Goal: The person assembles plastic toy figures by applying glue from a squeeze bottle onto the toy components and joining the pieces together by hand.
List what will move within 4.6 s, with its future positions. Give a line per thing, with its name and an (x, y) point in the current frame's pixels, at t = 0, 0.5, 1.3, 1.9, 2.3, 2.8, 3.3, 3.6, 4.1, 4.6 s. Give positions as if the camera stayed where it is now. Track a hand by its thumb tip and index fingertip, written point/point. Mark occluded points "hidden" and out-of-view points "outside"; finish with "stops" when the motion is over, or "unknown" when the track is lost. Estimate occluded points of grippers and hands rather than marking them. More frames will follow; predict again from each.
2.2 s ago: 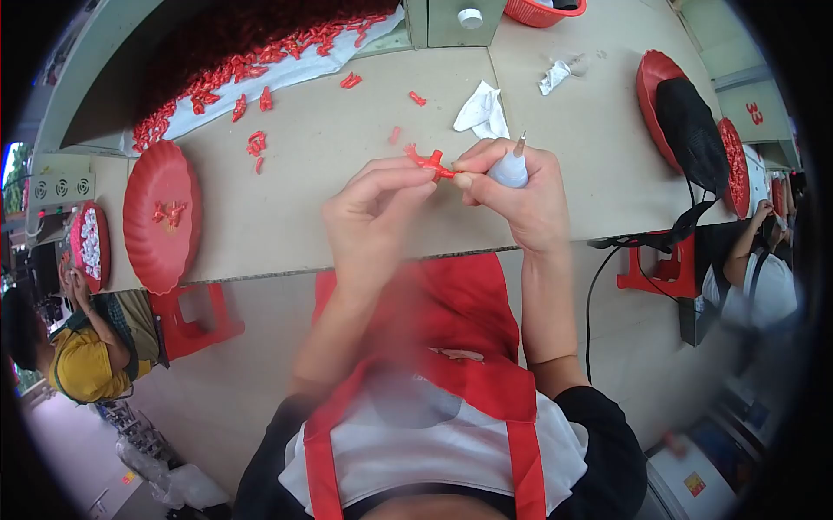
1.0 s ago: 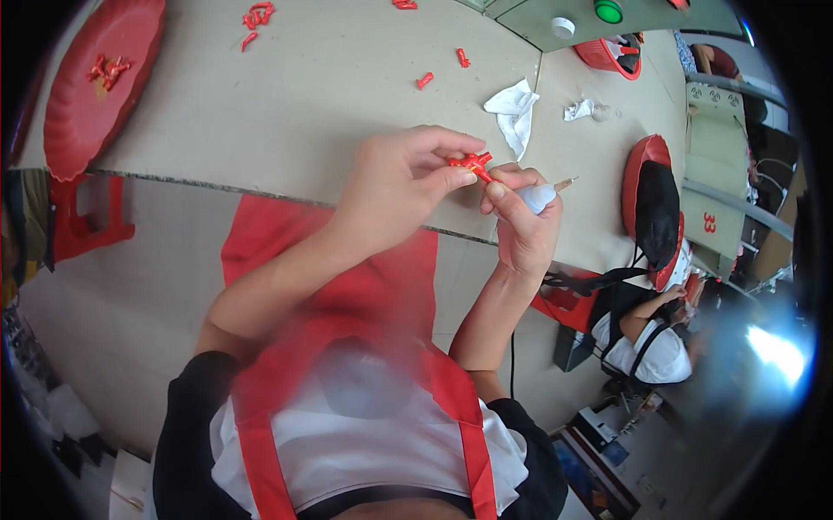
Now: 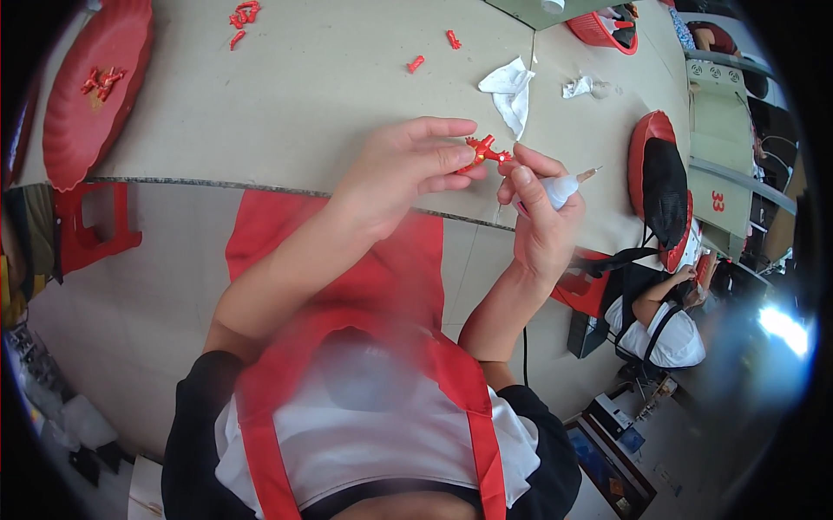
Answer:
glue squeeze bottle: (554, 192) (549, 193) (538, 191) (556, 191) (508, 188) (466, 210) (493, 188) (494, 181) (486, 180) (477, 177)
red toy figure: (482, 151) (481, 147) (471, 152) (457, 133) (235, 13) (355, 110) (411, 166) (411, 164) (402, 166) (397, 168)
left hand: (464, 150)/(470, 129) (474, 160)/(466, 102) unknown
right hand: (513, 172)/(518, 151) (509, 173)/(519, 158) (494, 179)/(499, 167) (519, 171)/(529, 144) (480, 178)/(496, 150) (418, 203)/(433, 179) (446, 166)/(447, 146) (445, 157)/(449, 134) (437, 161)/(440, 150) (430, 160)/(431, 148)

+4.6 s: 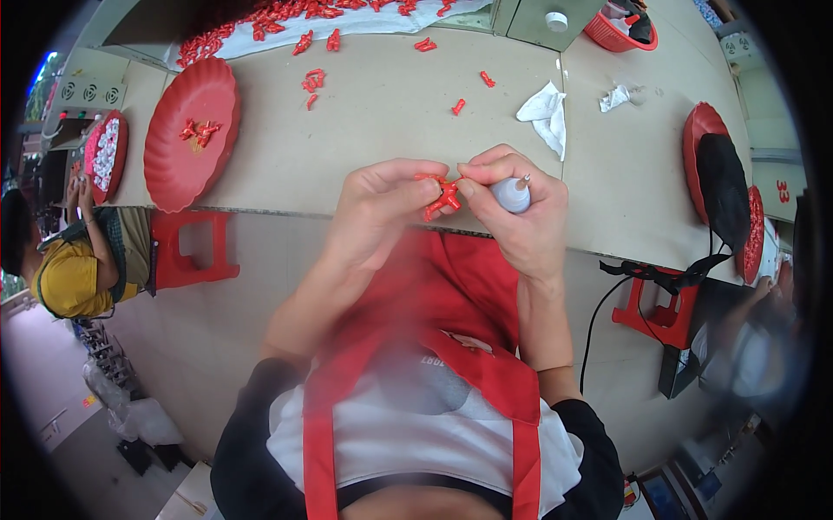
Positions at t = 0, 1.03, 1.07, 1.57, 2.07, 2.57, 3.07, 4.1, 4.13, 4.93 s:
glue squeeze bottle: (510, 195) (540, 187) (541, 187) (570, 184) (567, 189) (618, 223) (552, 237) (567, 220) (563, 222) (510, 223)
red toy figure: (442, 195) (435, 180) (436, 180) (466, 177) (424, 141) (490, 146) (459, 135) (465, 131) (464, 132) (440, 133)
left hand: (428, 185)/(440, 170) (427, 186)/(435, 155) (427, 186)/(435, 156) (455, 187)/(464, 141) (427, 153)/(419, 116) (481, 161)/(474, 106) (462, 150)/(446, 98) (468, 146)/(459, 101) (465, 146)/(457, 99) (443, 150)/(419, 104)
right hand: (468, 185)/(467, 176) (515, 192)/(527, 158) (515, 191)/(526, 158) (538, 192)/(567, 163) (547, 192)/(563, 166) (598, 223)/(631, 188) (501, 224)/(556, 190) (540, 204)/(576, 175) (534, 205)/(572, 175) (462, 209)/(516, 174)

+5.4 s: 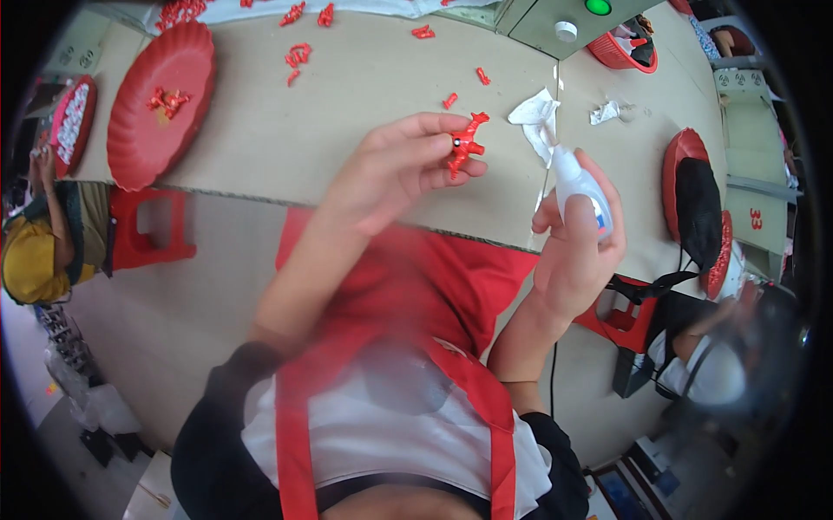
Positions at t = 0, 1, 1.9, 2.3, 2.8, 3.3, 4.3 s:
glue squeeze bottle: (581, 201) (544, 189) (535, 186) (554, 198) (583, 214) (585, 230) (552, 207)
red toy figure: (463, 144) (472, 168) (162, 82) (199, 69) stops
white tissue: (535, 118) (535, 118) (535, 118) (535, 118) (589, 151) (610, 116) (595, 122)
left hand: (440, 139)/(462, 117) (453, 154)/(467, 143) (180, 79)/(173, 69) (496, 117)/(503, 108) (585, 131)/(581, 137) (605, 115)/(604, 115) outside
right hand: (567, 197)/(576, 161) (496, 174)/(500, 167) (513, 183)/(532, 159) (539, 196)/(561, 171) (575, 211)/(596, 179) (576, 227)/(596, 195) (534, 213)/(553, 176)

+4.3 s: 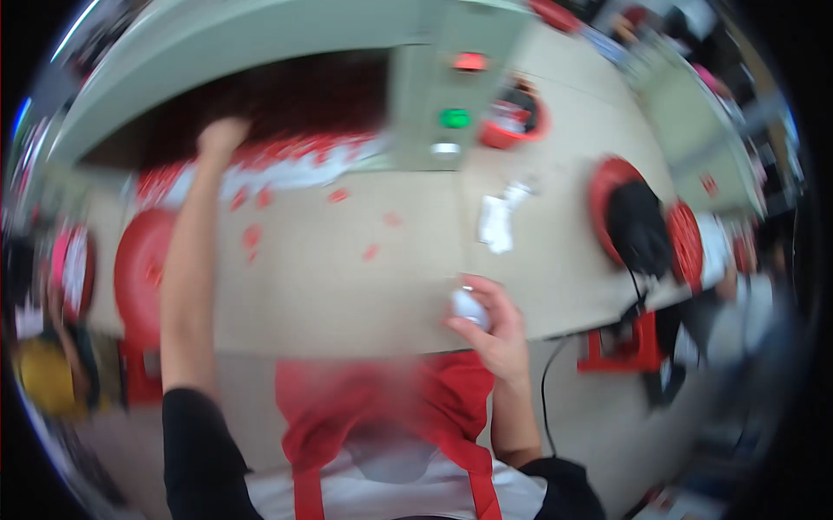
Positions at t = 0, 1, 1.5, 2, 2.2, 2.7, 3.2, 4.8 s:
glue squeeze bottle: (470, 309) (436, 310) (480, 227) (467, 168) (467, 168) (425, 297) (412, 364) (406, 362)
red toy figure: hidden (294, 207) (333, 288) (343, 284) (340, 285) (334, 287) (342, 301) hidden
left hand: (253, 110)/(247, 105) (288, 208)/(296, 195) (310, 280)/(334, 258) (318, 290)/(332, 263) (320, 295)/(336, 261) (311, 293)/(329, 253) (318, 305)/(337, 272) unknown
right hand: (455, 321)/(464, 283) (425, 318)/(432, 283) (462, 206)/(473, 198) (443, 141)/(454, 146) (441, 142)/(456, 144) (417, 308)/(427, 264) (392, 362)/(407, 327) (384, 352)/(391, 329)

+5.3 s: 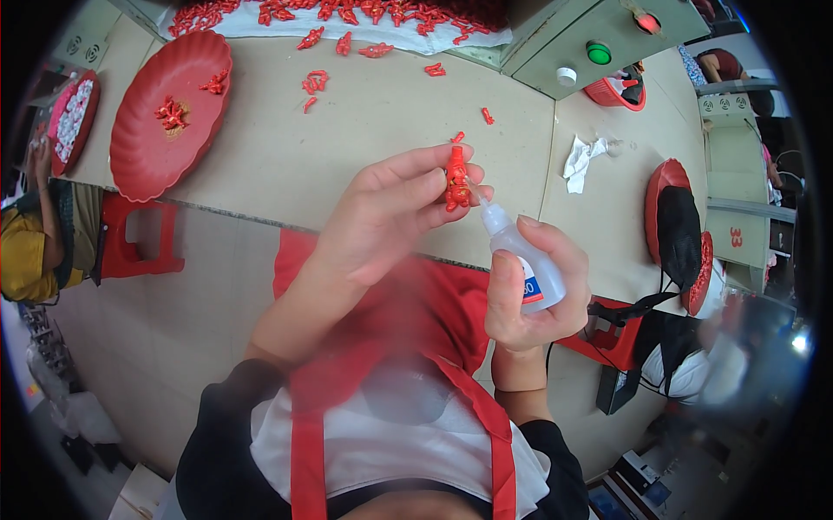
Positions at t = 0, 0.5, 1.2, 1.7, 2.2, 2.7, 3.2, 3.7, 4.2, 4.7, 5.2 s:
glue squeeze bottle: (526, 268) (522, 268) (528, 268) (525, 267) (522, 270) (521, 269) (524, 257) (484, 142) (509, 193) (507, 186) (499, 202)
red toy figure: hidden (455, 180) (454, 180) (453, 180) (452, 181) (453, 183) (440, 173) (377, 157) (417, 176) (413, 168) (415, 178)
small red toy limb: (458, 136) (458, 136) (458, 136) (458, 136) (458, 136) (458, 136) (458, 136) (459, 139) (459, 175) (458, 158) (428, 182)
right hand: (496, 249)/(532, 221) (490, 249)/(527, 224) (496, 251)/(533, 227) (494, 250)/(531, 226) (489, 252)/(526, 228) (491, 249)/(522, 226) (506, 238)/(531, 204) (466, 148)/(476, 133) (488, 169)/(471, 169) (487, 151)/(467, 152) (448, 192)/(447, 183)

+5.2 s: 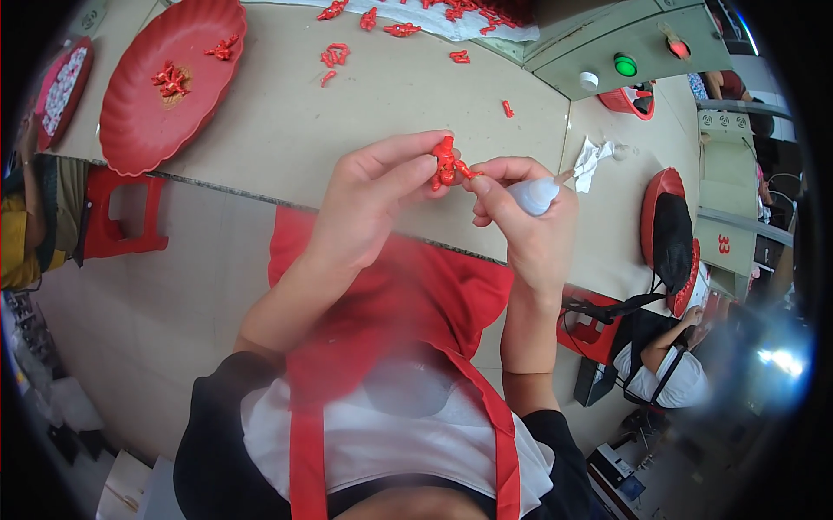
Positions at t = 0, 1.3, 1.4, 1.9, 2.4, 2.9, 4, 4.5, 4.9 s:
glue squeeze bottle: (531, 196) (515, 248) (518, 251) (614, 210) (657, 267) (642, 349) (637, 297) (631, 292) (641, 273)
red toy figure: (445, 164) (463, 175) (467, 176) (568, 156) (620, 230) (611, 326) (583, 300) (576, 297) (594, 316)
small red toy limb: (465, 169) (476, 190) (481, 192) (583, 167) (635, 240) (620, 328) hidden hidden hidden
left hand: (424, 158)/(442, 138) (445, 180)/(464, 156) (450, 182)/(469, 158) (553, 161)/(566, 140) (608, 229)/(617, 204) (594, 335)/(620, 320) (573, 307)/(580, 296) (561, 300)/(576, 292) (575, 310)/(592, 315)
right hand: (480, 181)/(480, 172) (487, 196)/(494, 193) (491, 198)/(498, 196) (581, 177)/(595, 171) (631, 242)/(641, 238) (619, 323)/(629, 328) (593, 292)/(605, 298) (588, 288)/(596, 288) (605, 305)/(614, 299)

